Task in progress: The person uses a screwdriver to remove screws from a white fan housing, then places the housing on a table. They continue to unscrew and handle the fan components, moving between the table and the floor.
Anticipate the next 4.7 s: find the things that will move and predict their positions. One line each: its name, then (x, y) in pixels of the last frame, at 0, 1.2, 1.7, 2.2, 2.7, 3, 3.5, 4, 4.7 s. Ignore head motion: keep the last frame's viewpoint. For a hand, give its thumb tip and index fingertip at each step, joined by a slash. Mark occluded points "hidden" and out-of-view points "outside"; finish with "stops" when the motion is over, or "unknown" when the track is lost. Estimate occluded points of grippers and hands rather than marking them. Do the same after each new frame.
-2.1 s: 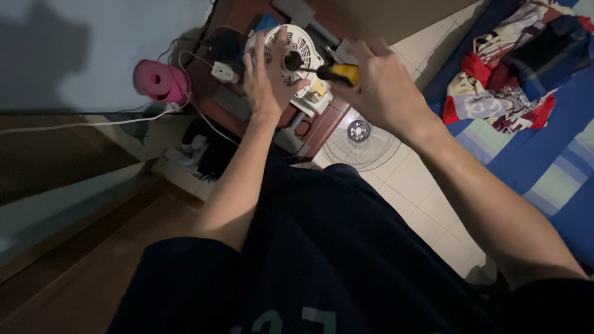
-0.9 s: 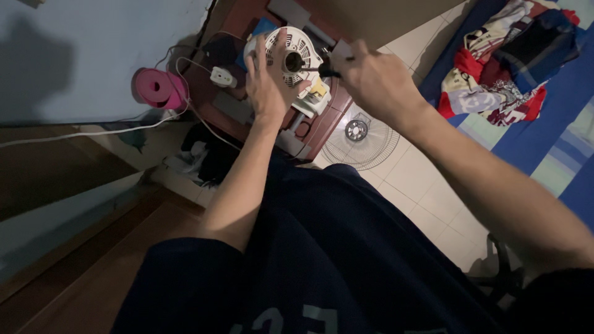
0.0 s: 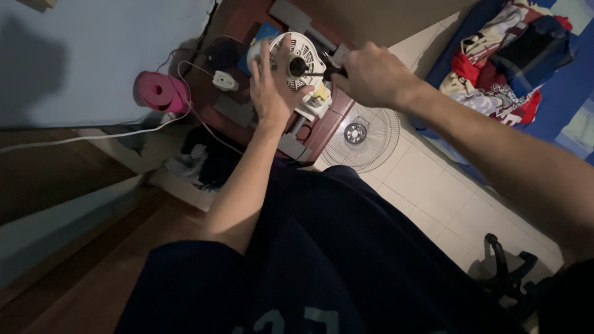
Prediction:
black and yellow screwdriver: (332, 72) (419, 297) outside outside outside outside outside outside outside
left hand: (316, 93)/(286, 37) (367, 222)/(362, 217) outside outside outside outside outside outside outside
right hand: (333, 79)/(347, 77) (409, 299)/(409, 293) outside outside outside outside outside outside outside

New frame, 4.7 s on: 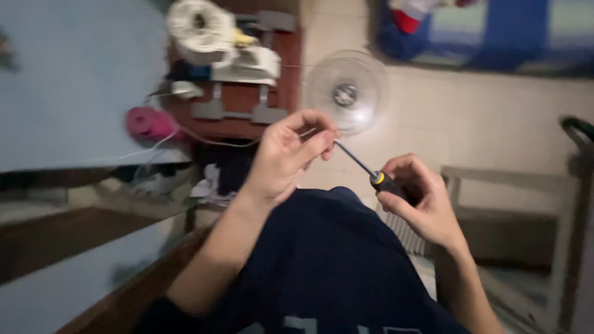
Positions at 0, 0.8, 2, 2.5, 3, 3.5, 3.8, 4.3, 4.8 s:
black and yellow screwdriver: (381, 181) (246, 44) (224, 30) (213, 24) (202, 4) (198, 1) (201, 4) stops
small metal screw: (334, 140) (202, 33) (184, 21) hidden hidden hidden hidden hidden hidden
left hand: (328, 137)/(333, 126) (244, 70)/(252, 72) (223, 38)/(230, 34) (222, 39)/(228, 38) (214, 24)/(222, 21) (203, 14)/(214, 16) (208, 17)/(222, 23) (208, 18)/(220, 17) (208, 24)/(217, 16)
right hand: (380, 192)/(385, 174) (248, 51)/(253, 42) (222, 27)/(225, 15) (201, 18)/outside outside outside outside outside outside

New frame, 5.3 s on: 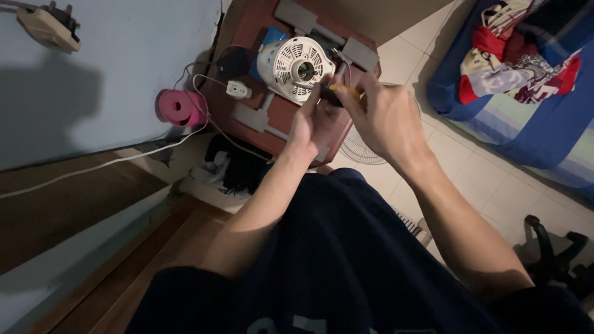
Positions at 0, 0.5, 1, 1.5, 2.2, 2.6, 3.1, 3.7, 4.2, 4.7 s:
black and yellow screwdriver: (331, 92) (336, 97) (335, 110) (335, 108) (326, 100) (325, 84) (326, 89) (326, 91) (325, 86) (319, 83)
left hand: (312, 93)/(326, 87) (320, 88)/(334, 82) (300, 105)/(265, 45) (300, 97)/(281, 40) (299, 103)/(284, 40) (296, 101)/(285, 39) (296, 104)/(287, 40) (302, 106)/(287, 37) (303, 101)/(287, 34) (306, 101)/(288, 35)
right hand: (342, 96)/(360, 87) (341, 103)/(352, 81) (338, 126)/(344, 106) (339, 123)/(342, 103) (351, 113)/(327, 94) (329, 91)/(335, 78) (337, 96)/(345, 75) (334, 101)/(350, 93) (336, 102)/(348, 83) (340, 89)/(327, 68)

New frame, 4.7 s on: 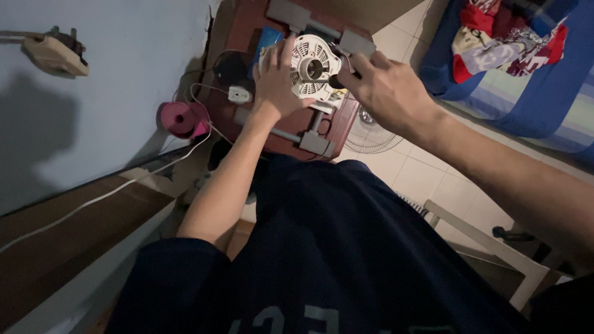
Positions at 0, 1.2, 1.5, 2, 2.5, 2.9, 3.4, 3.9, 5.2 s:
black and yellow screwdriver: (336, 82) (334, 86) (338, 82) (336, 85) (373, 110) (460, 255) (474, 318) outside outside
left hand: (313, 100)/(290, 35) (313, 100)/(290, 34) (312, 101)/(289, 35) (312, 102)/(289, 37) (307, 102)/(287, 34) (341, 139)/(332, 116) (450, 280)/(439, 276) outside/(497, 333) outside
right hand: (357, 85)/(343, 66) (342, 95)/(348, 78) (345, 89)/(352, 84) (343, 90)/(354, 83) (389, 126)/(396, 115) (451, 268)/(443, 258) (468, 313)/(461, 318) outside outside

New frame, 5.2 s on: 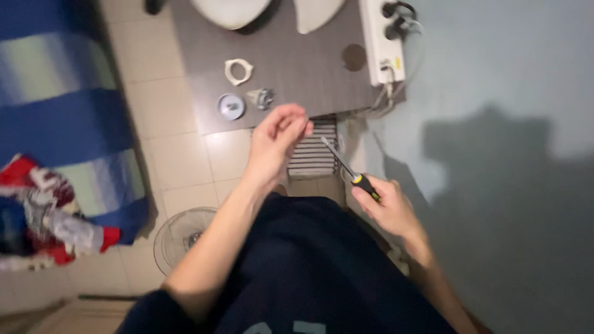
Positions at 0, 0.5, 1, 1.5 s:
black and yellow screwdriver: (360, 182) (332, 273) outside outside
small metal screw: (308, 121) (264, 313) outside outside
left hand: (300, 124)/(302, 115) (260, 327)/(257, 317) outside outside
right hand: (356, 190)/(361, 197) (334, 288)/(338, 279) outside outside

